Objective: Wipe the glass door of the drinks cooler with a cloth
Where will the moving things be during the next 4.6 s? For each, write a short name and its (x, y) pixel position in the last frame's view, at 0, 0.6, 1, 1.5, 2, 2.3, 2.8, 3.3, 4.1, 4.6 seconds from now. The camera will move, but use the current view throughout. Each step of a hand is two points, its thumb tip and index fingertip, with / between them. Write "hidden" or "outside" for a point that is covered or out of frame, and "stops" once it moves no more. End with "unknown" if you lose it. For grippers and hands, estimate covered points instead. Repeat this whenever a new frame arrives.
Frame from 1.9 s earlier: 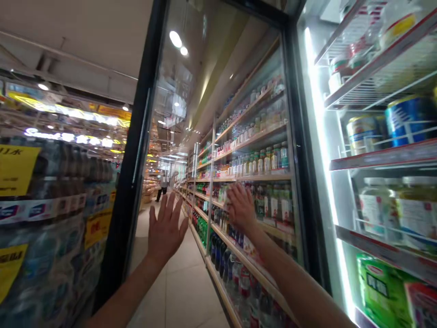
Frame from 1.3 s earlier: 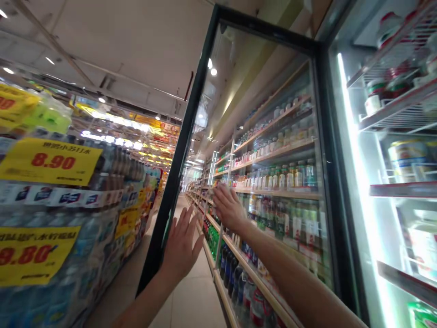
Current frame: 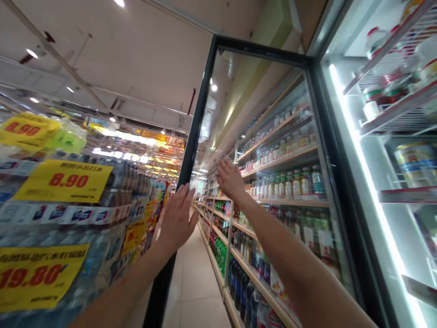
small pale cloth: (223, 167) (287, 174) (327, 189) (306, 187) (287, 203) (286, 209) (296, 214) (328, 220) (324, 234) (256, 238)
left hand: (196, 208)/(197, 189) (231, 194)/(227, 178) (237, 198)/(232, 183) (237, 199)/(233, 183) (237, 204)/(233, 188) unknown
right hand: (219, 179)/(216, 169) (279, 179)/(279, 168) (316, 189)/(317, 180) (296, 191)/(295, 179) (294, 205)/(291, 192) (290, 219)/(285, 206) (292, 225)/(287, 212) (312, 224)/(314, 211) (316, 241)/(318, 225) (265, 242)/(257, 226)

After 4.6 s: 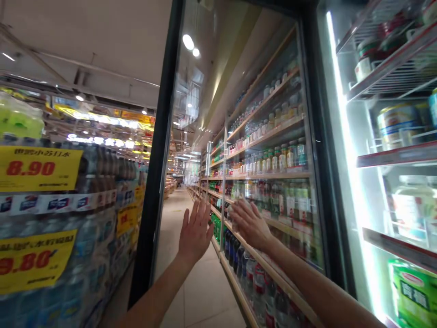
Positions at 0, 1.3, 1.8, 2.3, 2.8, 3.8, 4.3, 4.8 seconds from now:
small pale cloth: (237, 210) (273, 216) (306, 230) (232, 234) (190, 206) (232, 274) (218, 227) (185, 230)
left hand: (211, 223)/(211, 205) (198, 269)/(199, 246) (201, 270)/(198, 245) (224, 263)/(228, 242) (203, 224)/(203, 207) (229, 284)/(242, 274) (224, 251)/(232, 237) (195, 265)/(205, 247)
right hand: (246, 213)/(238, 200) (264, 229)/(264, 213) (296, 233)/(301, 218) (240, 241)/(240, 217) (271, 210)/(277, 194) (267, 223)/(266, 207) (266, 231)/(267, 214) (267, 231)/(267, 214)

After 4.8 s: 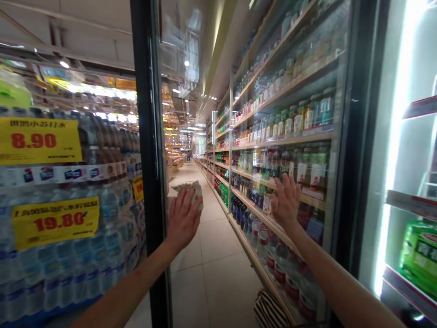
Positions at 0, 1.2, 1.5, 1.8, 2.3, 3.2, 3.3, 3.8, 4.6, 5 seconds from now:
small pale cloth: (188, 194) (256, 199) (282, 205) (302, 208) (305, 220) (241, 147) (228, 146) (172, 137) (226, 141) (239, 143)
left hand: (201, 224)/(209, 210) (257, 218)/(269, 208) (279, 215)/(290, 206) (300, 217)/(307, 210) (312, 229)/(318, 224) (248, 161)/(254, 147) (233, 157)/(239, 143) (195, 157)/(196, 138) (224, 149)/(229, 134) (240, 151)/(247, 139)
right hand: (273, 195)/(275, 179) (299, 200)/(302, 183) (311, 205)/(315, 189) (325, 209)/(330, 193) (337, 210)/(343, 193) (284, 171)/(286, 153) (271, 164)/(271, 148) (263, 164)/(264, 147) (265, 165)/(265, 150) (265, 165)/(267, 150)

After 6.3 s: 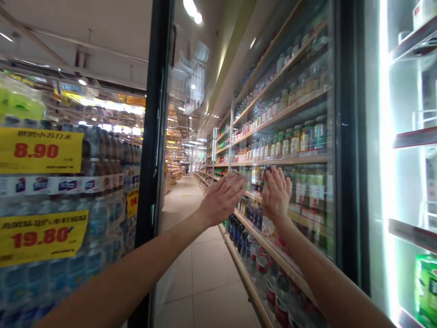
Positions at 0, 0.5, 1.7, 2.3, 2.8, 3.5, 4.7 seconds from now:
small pale cloth: (233, 184) (201, 177) (211, 189) (197, 206) (184, 224) (199, 236) (208, 193)
left hand: (233, 196)/(242, 184) (212, 194)/(218, 178) (219, 209)/(225, 192) (206, 223)/(207, 206) (192, 244)/(198, 226) (196, 259)/(208, 245) (216, 215)/(221, 199)
right hand: (265, 188)/(265, 172) (264, 187)/(264, 173) (260, 191)/(261, 175) (247, 205)/(245, 188) (247, 207)/(245, 190) unknown

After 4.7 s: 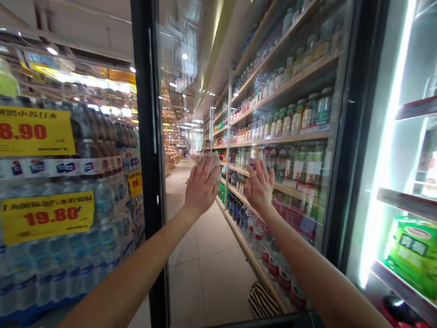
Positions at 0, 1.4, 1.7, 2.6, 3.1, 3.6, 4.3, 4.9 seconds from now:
small pale cloth: (210, 166) (220, 188) (219, 187) (216, 167) (229, 173) (215, 174) (254, 180) (261, 163)
left hand: (219, 186)/(224, 171) (220, 200)/(231, 188) (219, 197)/(230, 187) (222, 188)/(230, 175) (225, 184)/(234, 171) (218, 188)/(227, 173) (255, 190)/(265, 180) (264, 179)/(267, 157)
right hand: (248, 179)/(247, 164) (249, 179)/(247, 164) (249, 179)/(247, 164) (249, 179)/(247, 164) (250, 179)/(248, 164) (259, 175)/(260, 159) (278, 177)/(281, 161) (282, 188)/(279, 170)

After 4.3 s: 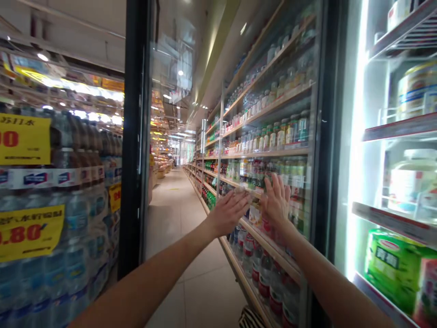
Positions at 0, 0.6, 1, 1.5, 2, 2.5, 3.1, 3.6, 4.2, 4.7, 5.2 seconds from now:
small pale cloth: (240, 196) (246, 179) (230, 183) (238, 187) (257, 193) (259, 201) (241, 207) (247, 213) (242, 220) (243, 228) (244, 231)
left hand: (241, 206)/(251, 196) (250, 195)/(252, 173) (220, 201)/(215, 176) (220, 201)/(213, 178) (220, 202)/(214, 179) (220, 213)/(219, 195) (220, 216)/(220, 198) (225, 222)/(221, 200) (223, 225)/(223, 205) (224, 232)/(223, 212) (225, 239)/(223, 219)
right hand: (263, 193)/(266, 177) (266, 204)/(263, 187) (232, 196)/(229, 183) (238, 198)/(237, 185) (253, 203)/(252, 190) (254, 211)/(253, 198) (239, 221)/(235, 209) (244, 224)/(240, 213) (242, 235)/(235, 225) (246, 242)/(238, 231) (242, 245)/(236, 234)

